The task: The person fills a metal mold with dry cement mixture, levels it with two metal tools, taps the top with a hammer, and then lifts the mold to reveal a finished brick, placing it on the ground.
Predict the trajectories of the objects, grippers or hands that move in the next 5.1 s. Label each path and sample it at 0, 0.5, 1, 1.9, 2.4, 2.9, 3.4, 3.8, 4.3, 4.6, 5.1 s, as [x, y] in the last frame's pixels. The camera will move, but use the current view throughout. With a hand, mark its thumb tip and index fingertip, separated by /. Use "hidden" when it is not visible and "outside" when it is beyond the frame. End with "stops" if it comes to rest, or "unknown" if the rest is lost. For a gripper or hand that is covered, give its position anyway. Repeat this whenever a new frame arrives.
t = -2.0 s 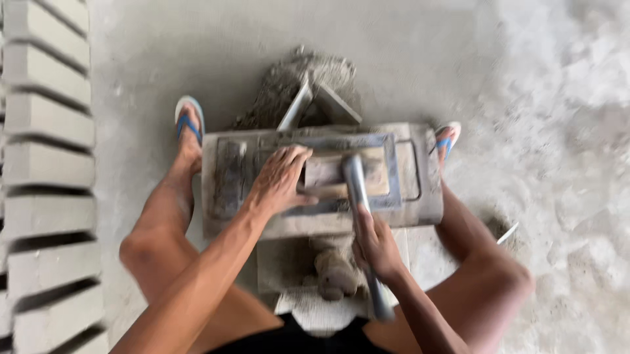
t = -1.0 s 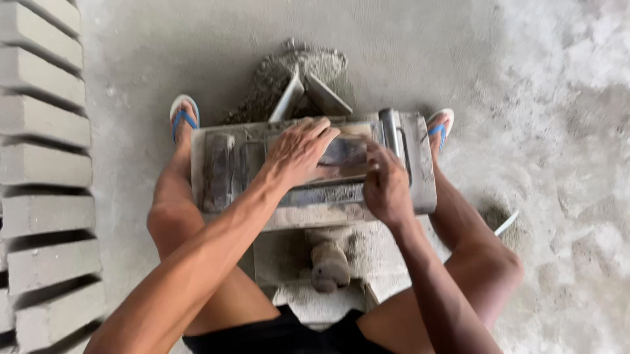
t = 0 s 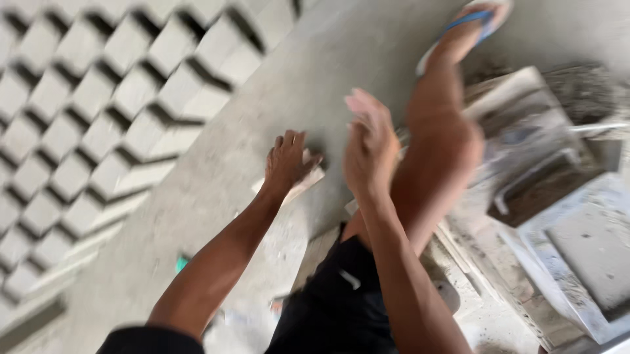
wooden tamper block with handle: [293, 177] hidden hidden hidden hidden [358, 200] [358, 200] [358, 200] [358, 200] [358, 200] hidden
flat metal scraper sheet: outside outside outside outside outside outside [497, 328] [472, 317] [468, 317] outside outside
left hand: [322, 167]/[310, 142] outside outside outside outside [498, 342]/[494, 333] [472, 285]/[461, 281] [452, 273]/[441, 271] [477, 283]/[463, 280] [482, 291]/[474, 283] [541, 334]/[515, 324]
right hand: [369, 134]/[360, 104] outside outside outside outside outside [489, 321]/[486, 324] [462, 306]/[458, 314] [462, 304]/[454, 302] [580, 353]/outside outside

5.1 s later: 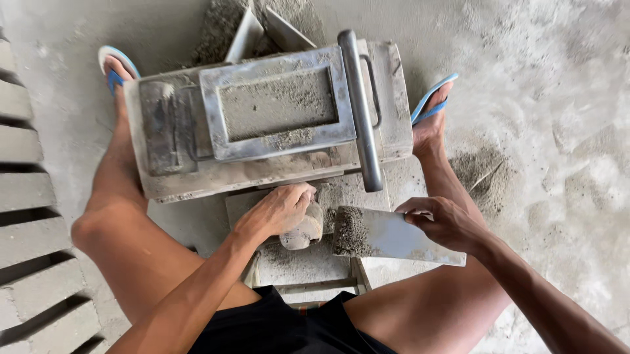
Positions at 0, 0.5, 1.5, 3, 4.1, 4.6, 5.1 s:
flat metal scraper sheet: [399, 236] [354, 145] [394, 214] [378, 215] [380, 224] [383, 237] [377, 210]
left hand: [308, 192]/[310, 201] [244, 116]/[258, 110] [325, 213]/[326, 210] [319, 197]/[322, 192] [294, 201]/[302, 199] [311, 249]/[296, 217] [311, 239]/[292, 212]
right hand: [405, 221]/[397, 215] [362, 129]/[355, 129] [400, 216]/[401, 217] [373, 207]/[366, 206] [385, 216]/[379, 222] [395, 230]/[388, 233] [389, 204]/[383, 203]

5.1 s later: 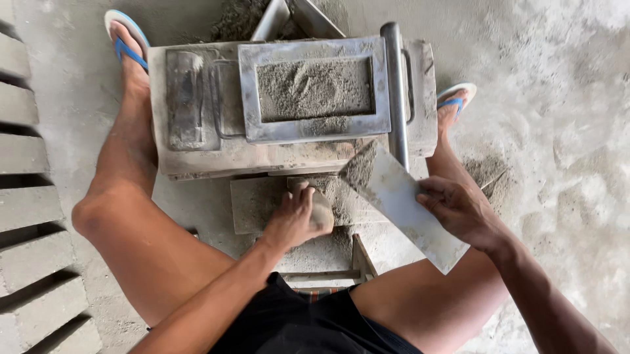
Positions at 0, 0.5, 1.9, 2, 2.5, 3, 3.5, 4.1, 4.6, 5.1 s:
flat metal scraper sheet: [406, 206] [346, 199] [255, 215] [259, 215] [243, 218] [227, 201] [257, 158] [374, 152] [395, 136] [392, 90]
left hand: [330, 231]/[312, 202] [252, 177]/[245, 201] [258, 204]/[259, 207] [260, 216]/[262, 212] [244, 208]/[251, 206] [225, 187]/[231, 188] [248, 142]/[250, 156] [347, 104]/[329, 65] [352, 110]/[350, 70] [290, 97]/[269, 59]
right hand: [420, 201]/[412, 200] [350, 192]/[351, 190] [287, 181]/[285, 183] [285, 181]/[282, 183] [285, 184]/[282, 185] [305, 179]/[295, 178] [323, 141]/[307, 144] [398, 134]/[393, 137] [409, 120]/[405, 122] [385, 80]/[398, 60]

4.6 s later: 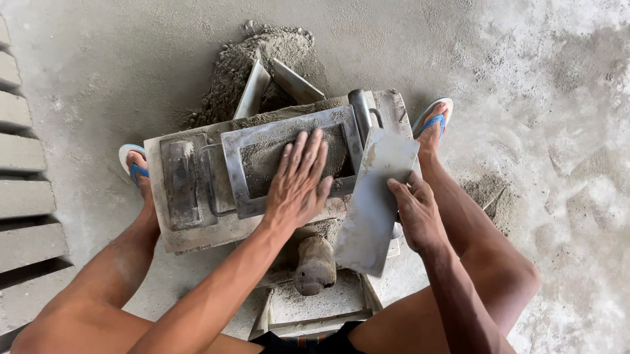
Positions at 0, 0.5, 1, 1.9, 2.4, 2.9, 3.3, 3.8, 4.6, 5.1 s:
flat metal scraper sheet: [376, 202] [366, 157] [359, 163] [561, 227] [442, 245] [527, 243] [566, 199] [361, 183] [311, 177] [339, 159]
left hand: [332, 181]/[325, 144] [273, 178]/[249, 147] [311, 182]/[301, 144] [561, 186]/[548, 183] [549, 193]/[522, 203] [561, 176]/[533, 187] [439, 153]/[444, 137] [257, 167]/[257, 140] [243, 167]/[241, 139] [246, 166]/[245, 139]
right hand: [386, 186]/[384, 186] [358, 150]/[367, 130] [369, 143]/[388, 132] [551, 236]/[554, 248] [438, 248]/[437, 261] [512, 246]/[516, 256] [536, 217]/[557, 210] [341, 200]/[359, 186] [315, 178]/[348, 150] [349, 160]/[372, 124]

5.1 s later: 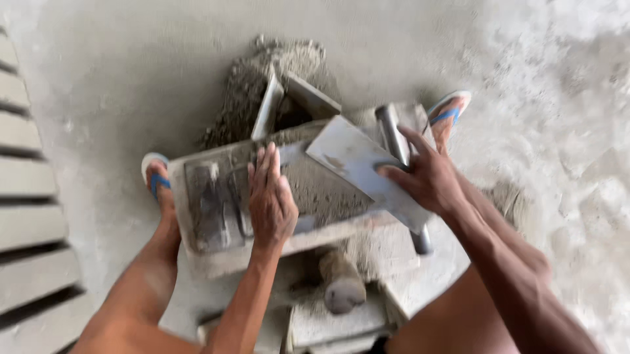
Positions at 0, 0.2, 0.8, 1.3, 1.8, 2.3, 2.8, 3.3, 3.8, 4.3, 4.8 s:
flat metal scraper sheet: [372, 172] [383, 147] [346, 176] [288, 206] [414, 165] [293, 196] [488, 164] [557, 223] [550, 226] [527, 216] [527, 216]
left hand: [282, 183]/[278, 155] [282, 185]/[279, 156] [262, 190]/[261, 160] [214, 200]/[216, 166] [292, 187]/[282, 159] [274, 186]/[268, 152] [415, 129]/[431, 111] [629, 177]/[593, 183] [569, 162]/[561, 163] [251, 197]/[246, 187] [223, 193]/[199, 207]
right hand: [384, 173]/[403, 136] [402, 153]/[409, 139] [344, 189]/[365, 185] [291, 216]/[318, 222] [417, 183]/[426, 177] [303, 212]/[303, 210] [514, 187]/[517, 192] [563, 237]/[580, 227] [570, 211]/[565, 212] [345, 205]/[339, 186] [395, 204]/[395, 190]

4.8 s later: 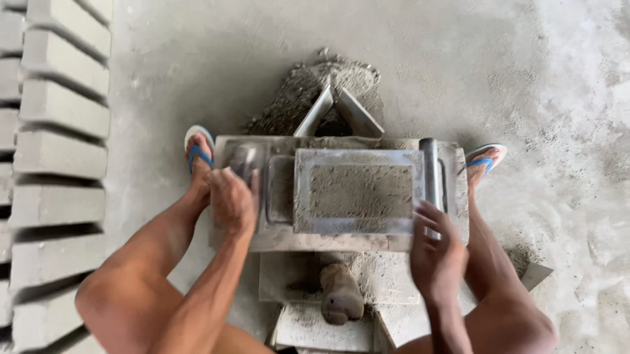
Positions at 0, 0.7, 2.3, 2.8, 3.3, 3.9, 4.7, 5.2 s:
steel pipe: [431, 192] [435, 208] [418, 214] [381, 220] [390, 225] [407, 213] [378, 230] [390, 224]
dark metal press plate with handle: [241, 182] [354, 192] [360, 184] [349, 182] [351, 191] [357, 187] [363, 176] [357, 183]
left hand: [259, 174]/[234, 180] [386, 214]/[377, 186] [352, 231]/[342, 170] [344, 217]/[345, 175] [349, 233]/[342, 177] [348, 230]/[339, 175] [343, 222]/[338, 175] [349, 228]/[339, 175]
right hand: [419, 224]/[422, 211] [458, 215]/[454, 215] [405, 227]/[407, 220] [377, 203]/[370, 228] [383, 213]/[380, 241] [404, 190]/[389, 217] [372, 215]/[367, 246] [388, 216]/[380, 231]

